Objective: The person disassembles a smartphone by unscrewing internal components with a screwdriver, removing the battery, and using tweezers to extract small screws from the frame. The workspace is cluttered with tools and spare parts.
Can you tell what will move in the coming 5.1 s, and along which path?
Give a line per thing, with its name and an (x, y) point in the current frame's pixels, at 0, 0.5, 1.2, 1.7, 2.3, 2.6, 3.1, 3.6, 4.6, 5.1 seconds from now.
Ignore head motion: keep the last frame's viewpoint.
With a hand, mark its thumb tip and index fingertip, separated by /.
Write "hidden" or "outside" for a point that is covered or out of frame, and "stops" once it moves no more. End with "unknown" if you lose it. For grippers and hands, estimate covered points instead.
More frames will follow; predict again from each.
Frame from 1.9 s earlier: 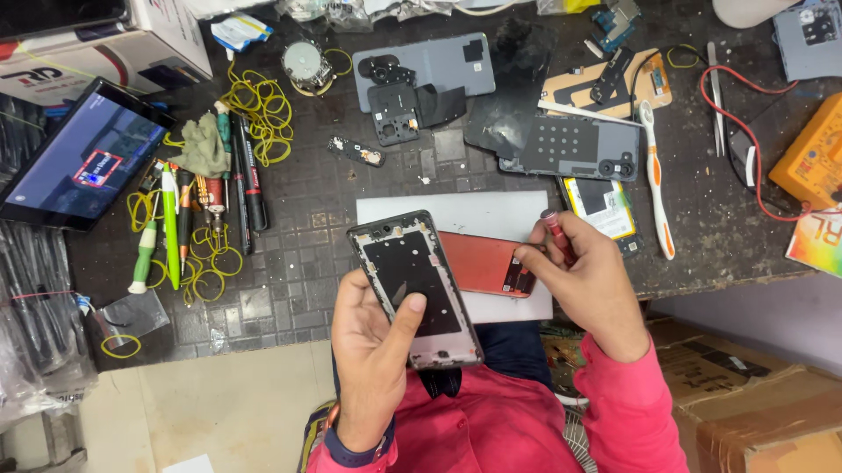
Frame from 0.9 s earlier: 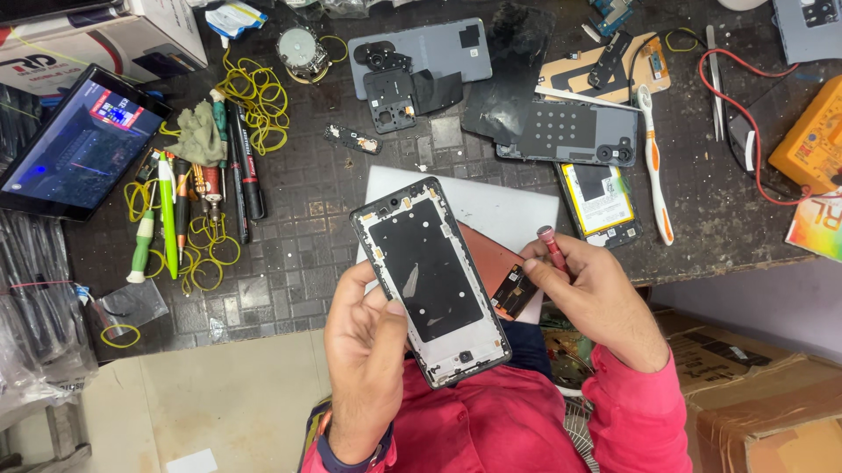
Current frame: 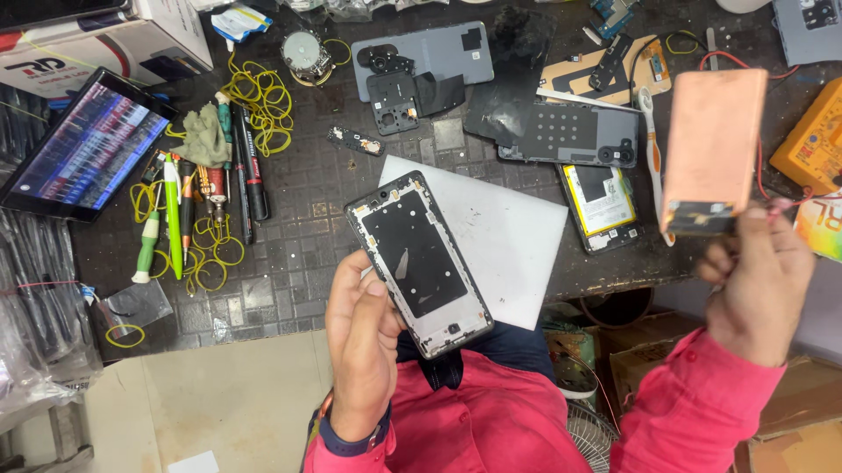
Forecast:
black and silver smartphone frame: (420, 264) (402, 248) (395, 248) (407, 246) (437, 255) (437, 253) (435, 252) (436, 251) (436, 247) (448, 237)
copper-backed display panel: (713, 152) (752, 138) (729, 139) stops
pink precision screwdriver: (776, 210) (814, 208) (516, 276) (525, 263) (711, 164) (693, 137) (694, 155) stops
metal tweezers: (712, 53) (712, 53) (712, 53) (712, 53) (712, 53) (712, 53) (718, 31) (676, 72) (549, 196) (574, 206)
white foam pad: (467, 242) (467, 242) (452, 238) (462, 235) (453, 231) stops
left hand: (375, 281)/(383, 248) (367, 272)/(369, 240) (397, 268)/(369, 234) (407, 256)/(384, 226) (436, 249)/(422, 229) (436, 243)/(424, 225) (434, 241)/(420, 225) (436, 243)/(420, 227) (433, 242)/(421, 224) (452, 229)/(440, 201)
right hand: (754, 204)/(739, 220) (799, 189)/(802, 189) (475, 336)/(525, 246) (525, 290)/(517, 235) (708, 180)/(722, 159) (702, 151)/(718, 140) (720, 56)/(725, 50) (776, 9)/(773, 10) (553, 208)/(555, 197) (543, 219)/(555, 204)

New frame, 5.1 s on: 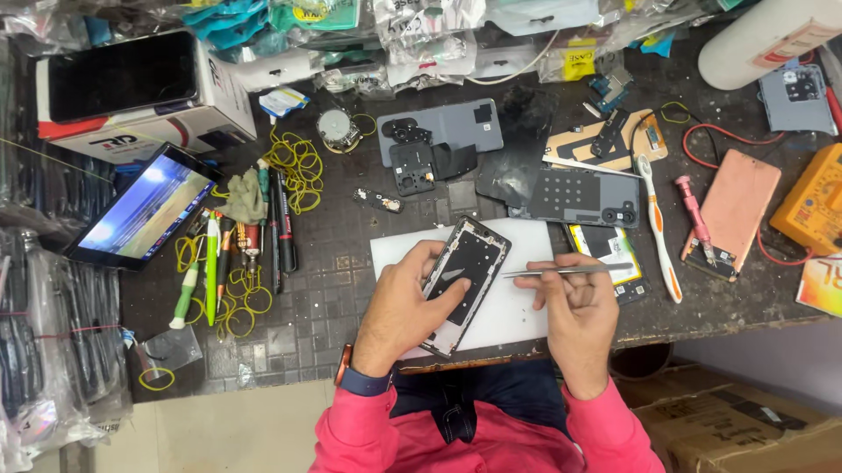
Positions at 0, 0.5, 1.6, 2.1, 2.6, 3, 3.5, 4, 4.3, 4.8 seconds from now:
metal tweezers: (568, 269) (559, 271) (567, 265) (569, 247) (567, 246) (574, 245) (568, 247) stops
left hand: (466, 279)/(455, 254) (472, 281)/(460, 249) (471, 285)/(471, 245) stops
right hand: (550, 272)/(560, 259) (530, 281)/(540, 269) (540, 274)/(541, 269) (544, 260)/(542, 255) (541, 259)/(538, 258) (548, 255)/(544, 254) (540, 260)/(537, 258) stops

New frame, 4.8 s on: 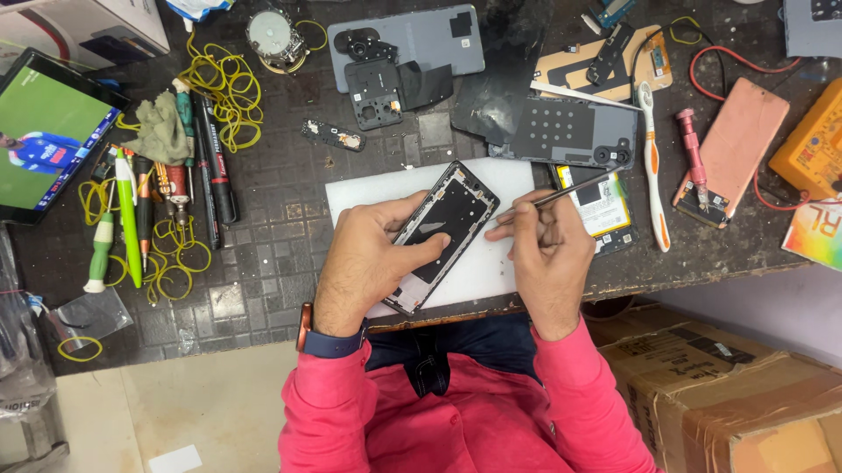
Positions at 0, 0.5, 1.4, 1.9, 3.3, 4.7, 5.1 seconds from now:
black and silver smartphone frame: (438, 236) (436, 235) (437, 236) (438, 235) (369, 215) (372, 228) (372, 228)
metal tweezers: (558, 194) (550, 197) (569, 197) (569, 198) (565, 207) (508, 219) (498, 215)
left hand: (443, 243)/(442, 195) (444, 239)/(441, 188) (444, 241)/(441, 193) (443, 240)/(440, 192) (381, 213)/(371, 203) (391, 233)/(360, 191) (391, 233)/(360, 193)
right hand: (524, 203)/(518, 207) (520, 207)/(514, 209) (529, 203)/(523, 197) (531, 202)/(524, 198) (533, 208)/(525, 200) (472, 214)/(472, 207) (464, 227)/(466, 223)

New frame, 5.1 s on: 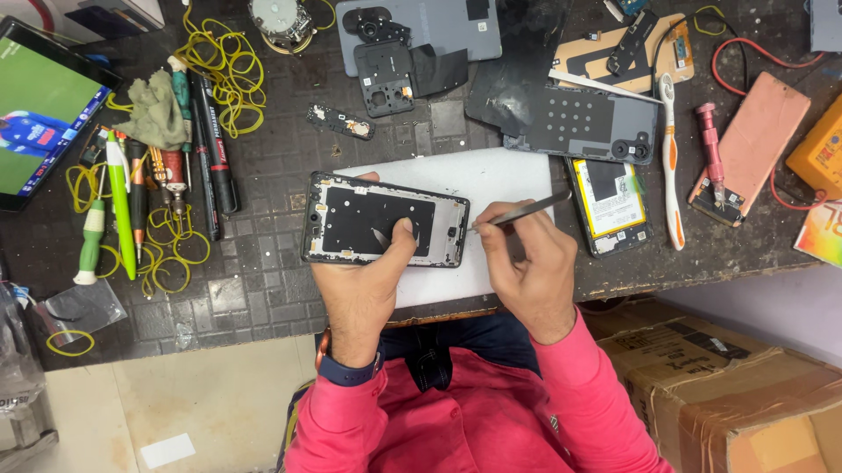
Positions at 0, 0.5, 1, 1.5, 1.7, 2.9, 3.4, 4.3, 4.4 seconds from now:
black and silver smartphone frame: (387, 221) (387, 220) (385, 220) (388, 221) (384, 223) (466, 232) (459, 245) (451, 230) (450, 230)
metal tweezers: (521, 212) (504, 218) (498, 230) (515, 227) (536, 216) (591, 227) (594, 237) (599, 255) (598, 254)
left hand: (406, 227)/(374, 184) (408, 226)/(377, 187) (408, 226)/(377, 187) (409, 226)/(374, 187) (405, 227)/(368, 180) (439, 262)/(355, 189) (460, 251)/(441, 235) (444, 220)/(428, 198) (443, 220)/(427, 198)
right hand: (484, 223)/(486, 218) (473, 243)/(477, 239) (469, 261)/(468, 251) (476, 251)/(477, 247) (494, 244)/(492, 243) (550, 225)/(545, 223) (529, 226)/(519, 214) (546, 247)/(563, 240) (545, 247)/(562, 239)

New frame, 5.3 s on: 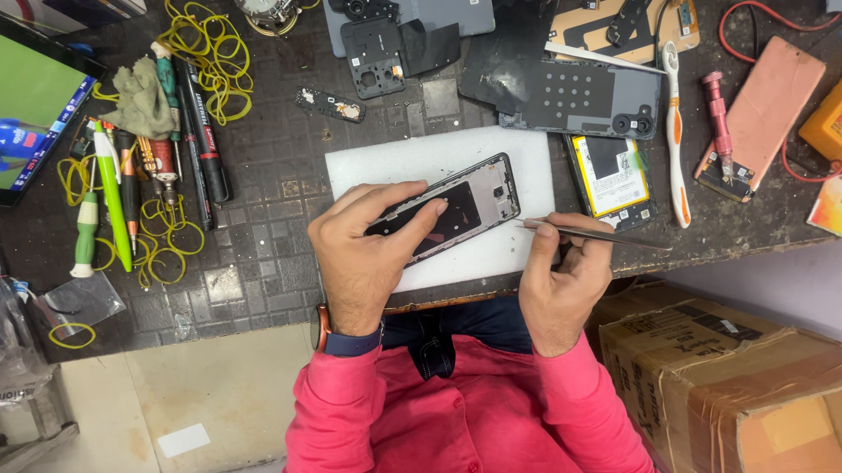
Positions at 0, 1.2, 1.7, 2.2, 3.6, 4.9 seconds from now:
black and silver smartphone frame: (441, 214) (444, 211) (443, 210) (442, 211) (447, 225) (404, 216)
metal tweezers: (595, 234) (586, 206) (518, 233) (500, 244) (518, 231) (535, 322)
left hand: (434, 204)/(417, 181) (436, 198)/(417, 180) (434, 199)/(415, 181) (434, 200)/(413, 180) (461, 229)/(432, 224) (407, 193)/(363, 175)
right hand: (545, 225)/(559, 217) (536, 214)/(537, 207) (481, 241)/(483, 231) (456, 254)/(455, 249) (476, 245)/(470, 247) (492, 283)/(501, 281)

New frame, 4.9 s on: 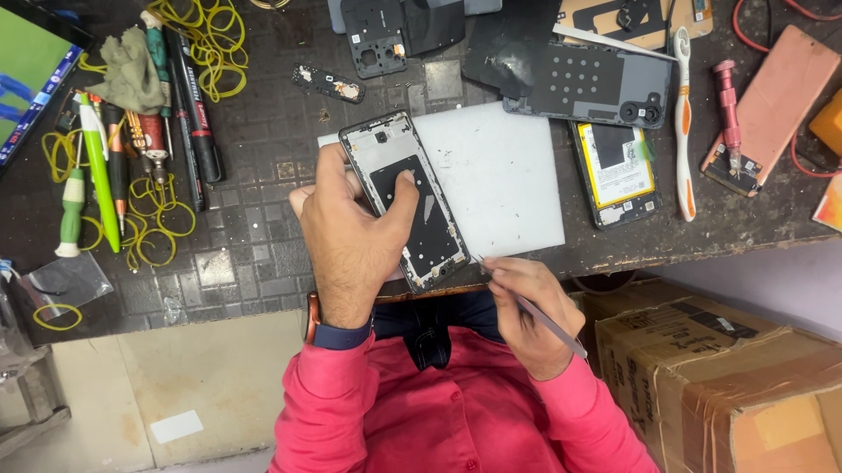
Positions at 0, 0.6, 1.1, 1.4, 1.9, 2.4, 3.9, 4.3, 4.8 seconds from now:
metal tweezers: (535, 313) (527, 330) (555, 270) (531, 257) (531, 231) (512, 231) (482, 246) (491, 210) (425, 73)
right hand: (493, 273)/(502, 271) (486, 280)/(493, 278) (543, 259)/(546, 249) (517, 244)/(525, 237) (523, 220)/(532, 215) (513, 230)/(522, 225) (487, 246)/(503, 246) (494, 213)/(514, 206) (426, 83)/(443, 69)

